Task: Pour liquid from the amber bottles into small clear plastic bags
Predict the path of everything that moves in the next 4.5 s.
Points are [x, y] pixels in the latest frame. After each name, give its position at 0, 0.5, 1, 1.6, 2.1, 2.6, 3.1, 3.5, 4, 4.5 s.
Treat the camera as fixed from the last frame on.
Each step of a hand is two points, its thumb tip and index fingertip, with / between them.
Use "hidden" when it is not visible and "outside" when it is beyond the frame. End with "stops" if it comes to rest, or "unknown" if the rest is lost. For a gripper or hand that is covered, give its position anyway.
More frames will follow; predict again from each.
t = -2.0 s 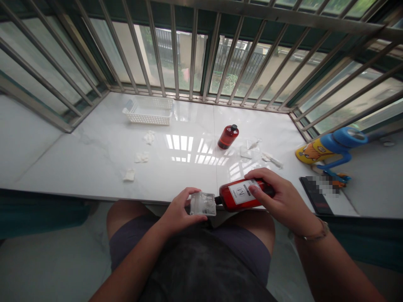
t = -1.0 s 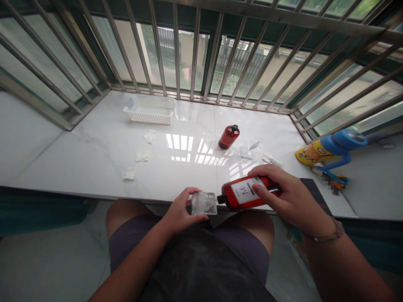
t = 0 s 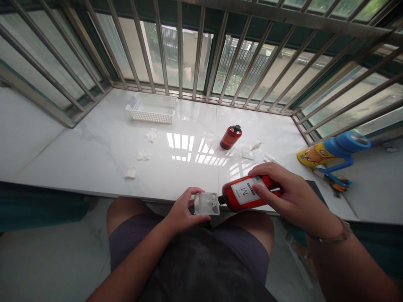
amber bottle with white label: [247, 192] [246, 192] [245, 192] [243, 191] [241, 191] [240, 190] [255, 189] [267, 191] [233, 206] [231, 193]
small clear square bottle: [207, 204] [208, 204] [208, 203] [207, 202] [207, 202] [207, 201] [197, 192] [181, 175] [181, 170] [178, 171]
left hand: [210, 220]/[203, 194] [211, 220]/[204, 194] [211, 219]/[204, 193] [211, 218]/[204, 192] [210, 218]/[203, 192] [212, 217]/[204, 191] [198, 204]/[189, 182] [183, 184]/[170, 170] [183, 178]/[172, 166] [180, 176]/[170, 165]
right hand: [254, 188]/[250, 178] [253, 187]/[247, 177] [251, 189]/[247, 177] [247, 187]/[243, 176] [247, 187]/[242, 176] [247, 186]/[243, 175] [275, 181]/[255, 180] [282, 199]/[259, 185] [243, 226]/[225, 196] [225, 203]/[235, 189]

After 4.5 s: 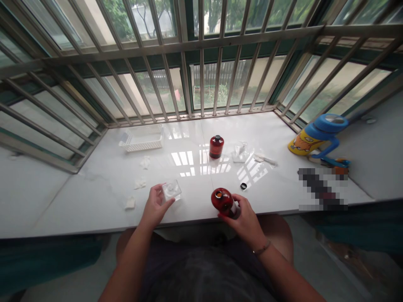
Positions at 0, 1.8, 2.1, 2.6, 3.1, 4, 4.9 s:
amber bottle with white label: [224, 203] [234, 192] stops
small clear square bottle: [171, 192] [149, 203] stops
crumpled white tissue: [145, 163] [145, 163] [145, 163] [153, 168] [170, 180] [210, 209] [206, 209]
left hand: [173, 198]/[163, 188] [126, 196]/[127, 190] [139, 170]/[141, 168] [154, 168]/[152, 170] [174, 185]/[175, 189] [208, 218]/[209, 214] [155, 209]/[144, 196]

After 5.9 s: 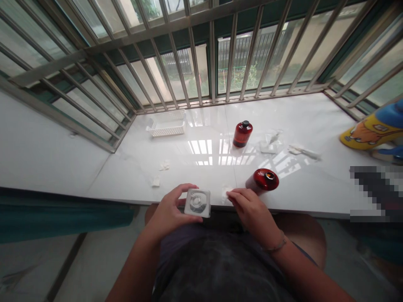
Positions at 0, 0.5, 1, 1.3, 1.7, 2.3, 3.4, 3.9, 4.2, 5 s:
small clear square bottle: [198, 203] [205, 207] [203, 204] [199, 199] [190, 187] [187, 184] stops
crumpled white tissue: [227, 195] [216, 196] [218, 198] [214, 200] [221, 205] [230, 189] hidden [227, 188] stops
black bottle cap: hidden hidden hidden hidden hidden hidden [286, 175] [274, 174] [272, 176] [270, 176]
left hand: [202, 220]/[196, 190] [208, 223]/[204, 194] [207, 220]/[201, 192] [202, 214]/[194, 187] [193, 195]/[184, 177] [190, 189]/[182, 174] [264, 213]/[278, 182] [256, 212]/[275, 184] [255, 211]/[273, 185] [257, 211]/[277, 182]
right hand: [232, 200]/[226, 195] [223, 207]/[209, 200] [226, 202]/[215, 192] [222, 208]/[211, 200] [229, 211]/[221, 205] [239, 201]/[233, 195] [285, 181]/[285, 171] [275, 179]/[269, 171] [272, 178]/[262, 170] [287, 177]/[288, 169]

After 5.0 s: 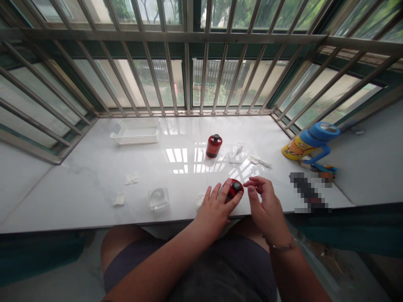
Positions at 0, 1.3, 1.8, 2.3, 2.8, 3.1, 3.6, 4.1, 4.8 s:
amber bottle with white label: [233, 191] [233, 189] [217, 169] [209, 164] stops
small clear square bottle: [159, 199] [159, 199] [159, 199] [159, 199] [159, 199] [157, 200] [179, 204] [182, 206] [183, 205]
black bottle cap: [237, 186] [238, 184] [219, 163] [211, 155] stops
white spray top with tube: [263, 163] [263, 163] [263, 163] [263, 163] [263, 164] [266, 171] [205, 201] [180, 204] [181, 200]
left hand: [227, 220]/[243, 192] [233, 199]/[245, 188] [218, 177]/[225, 166] [212, 185]/[215, 170] [158, 209]/[145, 192] [161, 205]/[151, 188] [184, 212]/[176, 193] [185, 210]/[179, 191] [188, 212]/[176, 196]
right hand: [249, 188]/[250, 180] [259, 192]/[256, 192] [253, 193]/[251, 192] [260, 182]/[259, 180] [266, 167]/[266, 162] [265, 172]/[268, 167] [212, 205]/[209, 195] [190, 207]/[175, 197] [193, 212]/[192, 191]

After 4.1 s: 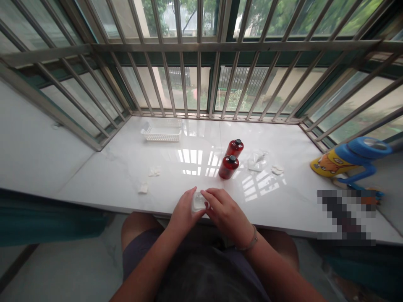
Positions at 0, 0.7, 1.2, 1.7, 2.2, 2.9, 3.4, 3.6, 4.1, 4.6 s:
small clear square bottle: [199, 203] [200, 202] [199, 203] [200, 202] [200, 201] [211, 198] [262, 178] stops
crumpled white tissue: [219, 206] [219, 206] [219, 206] [219, 206] [219, 206] [219, 206] [219, 206] [219, 206] [219, 206] [235, 196]
white spray top with tube: [203, 198] [201, 196] [200, 199] [202, 198] [201, 197] [213, 194] [266, 171] stops
left hand: [201, 208]/[197, 189] [204, 210]/[194, 192] [204, 211]/[196, 191] [202, 210]/[195, 192] [200, 207]/[194, 191] [212, 203]/[203, 185] [205, 210]/[208, 207] [200, 215]/[204, 215] [191, 218]/[193, 217] [195, 213]/[197, 213]
right hand: [210, 204]/[197, 192] [210, 210]/[211, 190] [209, 212]/[213, 190] [207, 211]/[212, 194] [202, 201]/[204, 191] [214, 195]/[219, 193] [263, 172]/[278, 175] [262, 171]/[276, 172] [236, 193]/[236, 189] [242, 200]/[237, 199]

